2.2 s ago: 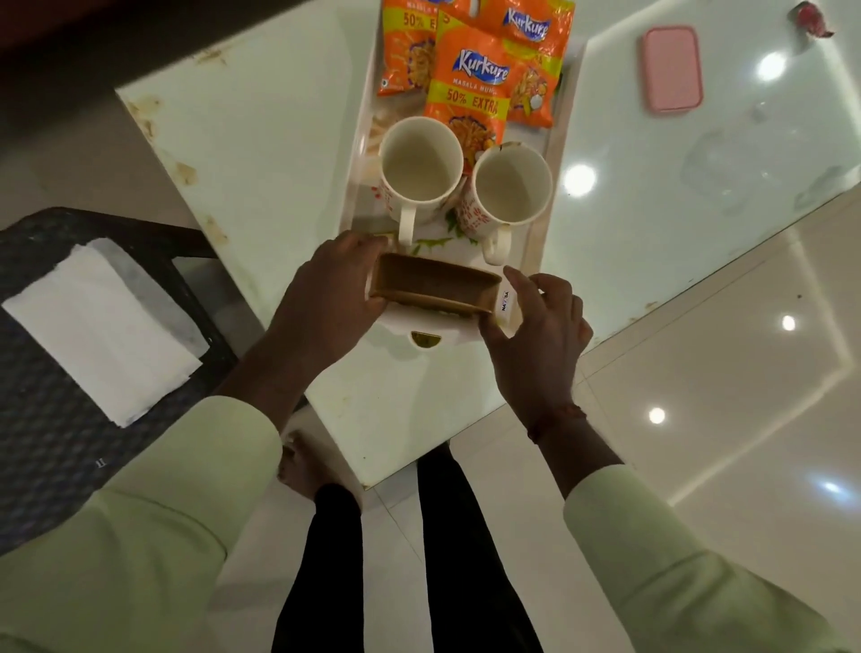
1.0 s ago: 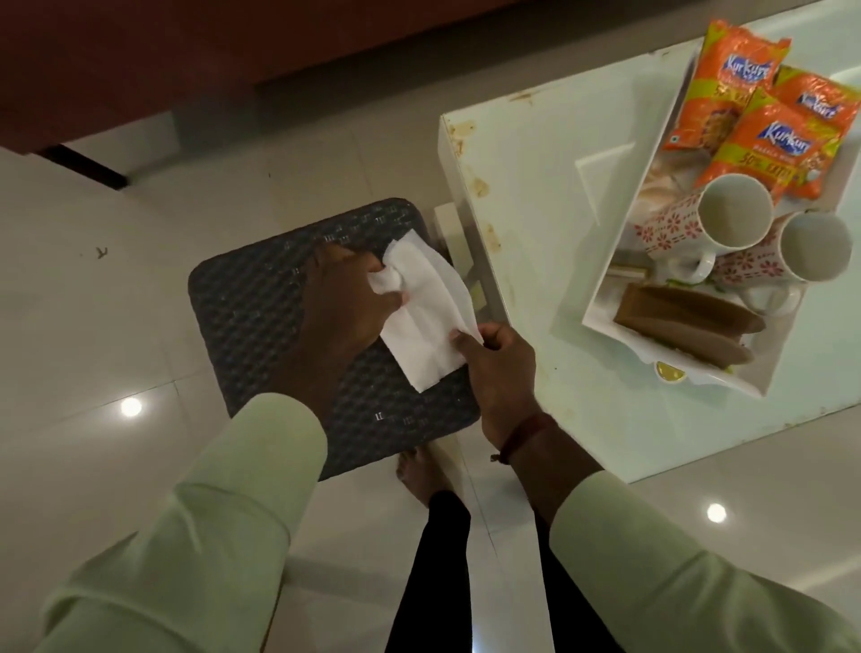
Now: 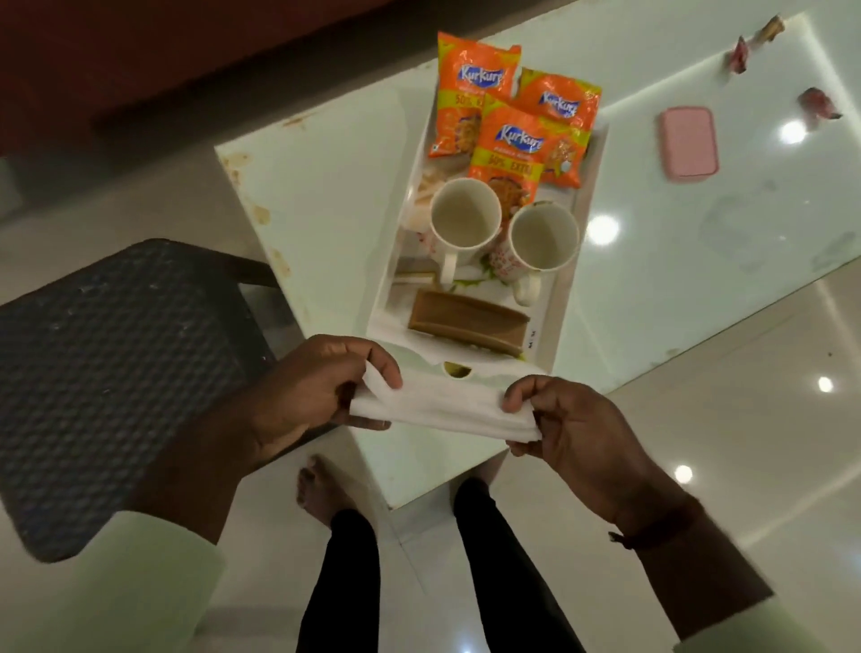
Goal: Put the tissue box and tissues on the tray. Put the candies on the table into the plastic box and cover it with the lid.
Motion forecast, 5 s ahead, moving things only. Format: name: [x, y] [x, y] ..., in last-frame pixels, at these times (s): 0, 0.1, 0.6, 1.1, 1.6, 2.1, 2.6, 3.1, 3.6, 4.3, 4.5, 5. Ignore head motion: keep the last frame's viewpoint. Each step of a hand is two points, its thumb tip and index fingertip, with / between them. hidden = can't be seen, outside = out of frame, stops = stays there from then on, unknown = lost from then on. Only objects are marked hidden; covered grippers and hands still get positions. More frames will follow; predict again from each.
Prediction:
brown wooden tissue holder: [468, 322] [468, 322] [468, 322] [468, 322] [468, 322] [468, 322] [468, 322] [468, 322] [476, 313] [446, 294] [429, 271] [421, 225]
white paper tissues: [445, 403] [475, 384] [488, 319] [476, 325] [478, 321] [478, 321] [478, 321] [478, 321] [476, 326] [443, 308] [419, 281] [407, 229]
white tray with mugs and snack packets: [494, 232] [494, 232] [494, 232] [494, 232] [494, 232] [494, 232] [494, 232] [494, 232] [493, 224] [485, 210] [479, 196] [488, 181]
left hand: [369, 373]/[393, 389] [397, 335]/[421, 364] [419, 279]/[441, 303] [412, 282]/[432, 304] [381, 290]/[387, 284] [421, 359]/[394, 347] [471, 364]/[442, 368] [466, 365]/[478, 357] [464, 372]/[463, 364] [411, 358]/[402, 352] [372, 339]/[379, 318] [358, 250]/[358, 243]
right hand: [530, 396]/[511, 412] [557, 360]/[540, 388] [575, 299]/[547, 327] [569, 305]/[524, 332] [604, 301]/[558, 317] [645, 185]/[625, 176] [568, 50]/[561, 21] [539, 41]/[534, 87] [536, 32]/[529, 85] [559, 54]/[555, 73] [590, 58]/[578, 72] [632, 91]/[612, 110]

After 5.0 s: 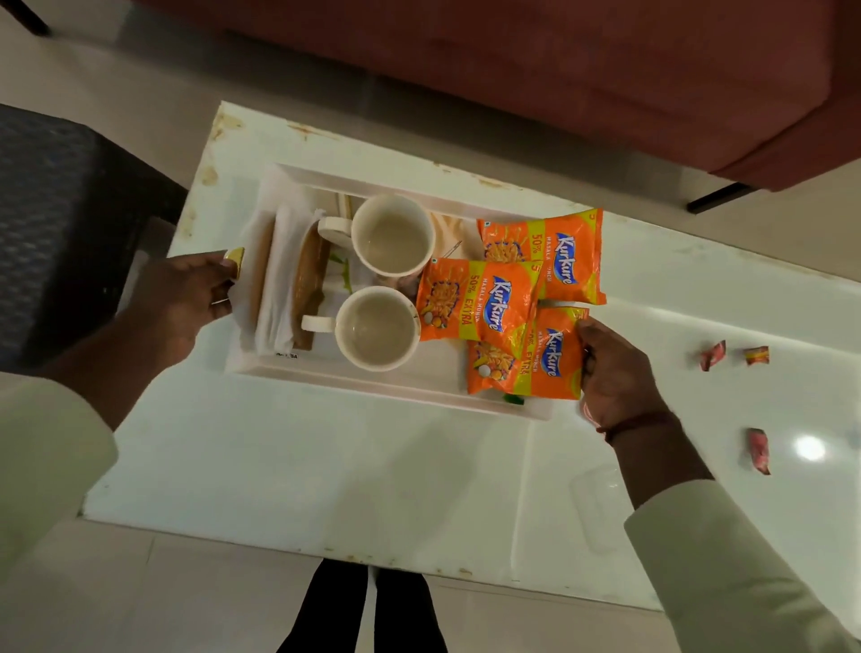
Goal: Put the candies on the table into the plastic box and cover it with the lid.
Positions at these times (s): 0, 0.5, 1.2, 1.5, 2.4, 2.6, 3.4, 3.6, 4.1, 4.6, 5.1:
small wrapped candies: [741, 384] [741, 384] [741, 384] [741, 384] [741, 384] [741, 384] [741, 384] [741, 384] [741, 384] [745, 419] [803, 540]
clear plastic box: [603, 509] [603, 509] [603, 509] [603, 509] [603, 509] [603, 509] [603, 509] [603, 509] [603, 509] [642, 494] [636, 481]
left hand: [236, 265]/[245, 259] [239, 268]/[244, 262] [295, 358]/[266, 285] [378, 442]/[345, 352] [690, 648]/[659, 493] outside/[766, 507] [772, 634]/[755, 479] [707, 605]/[658, 459] [691, 575]/[652, 473] [698, 555]/[675, 452] [684, 550]/[659, 431]
right hand: [582, 315]/[564, 317] [567, 325]/[554, 327] [518, 375]/[566, 342] [478, 460]/[551, 400] [819, 630]/outside outside [820, 513]/outside [737, 476]/[824, 431] [695, 358]/[763, 327] [722, 392]/[744, 435] [819, 480]/[780, 522]

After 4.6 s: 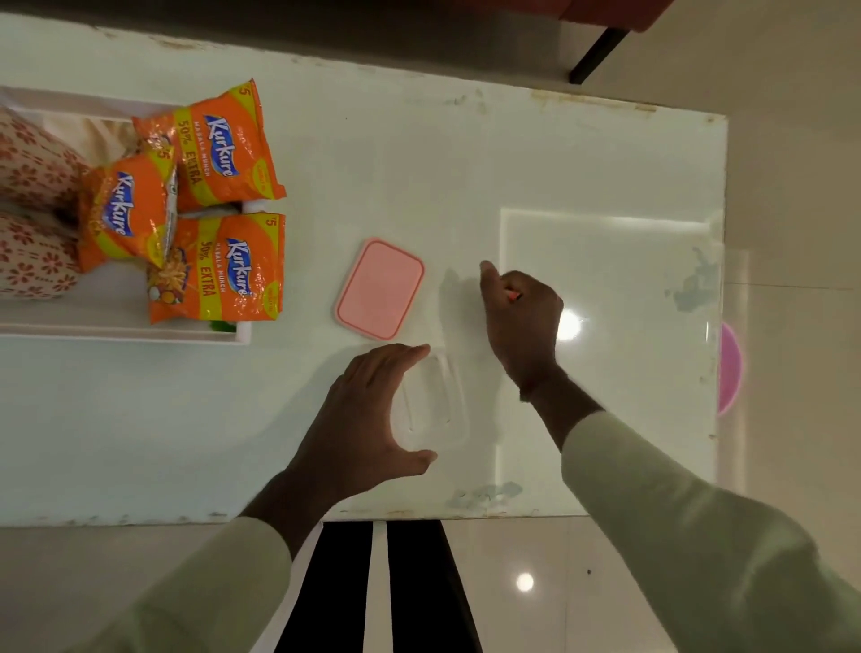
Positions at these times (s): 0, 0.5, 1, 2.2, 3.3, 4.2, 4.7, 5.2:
small wrapped candies: [513, 294] [471, 420] [421, 393] [423, 391] hidden hidden hidden hidden
pink plastic lid: [379, 289] [379, 289] [379, 289] [374, 282] [438, 393] [433, 397] stops
left hand: [443, 456]/[422, 345] [437, 453]/[406, 324] [438, 452]/[406, 322] [436, 451]/[415, 344] [436, 453]/[394, 338] [416, 459]/[394, 345] [408, 436]/[399, 431] [414, 391]/[393, 383]
right hand: [486, 266]/[511, 313] [475, 342]/[463, 403] [497, 339]/[438, 360] [370, 280]/[384, 237] [444, 445]/[426, 389] [419, 471]/[418, 402] [458, 423]/[462, 410] [460, 379]/[460, 376]

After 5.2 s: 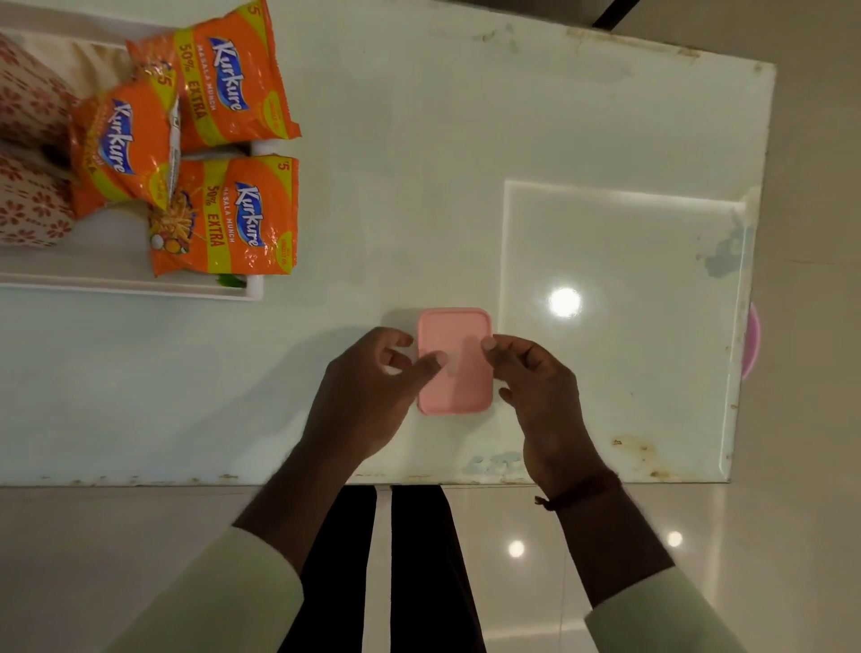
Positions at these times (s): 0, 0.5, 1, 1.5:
clear plastic box: [455, 365] [453, 364] [448, 372] [381, 262]
pink plastic lid: [455, 361] [453, 361] [448, 368] [381, 256]
left hand: [439, 352]/[415, 345] [424, 308]/[420, 307] [412, 397]/[408, 388] [336, 287]/[335, 281]
right hand: [487, 341]/[486, 338] [484, 318]/[478, 319] [477, 384]/[480, 376] [414, 275]/[416, 272]

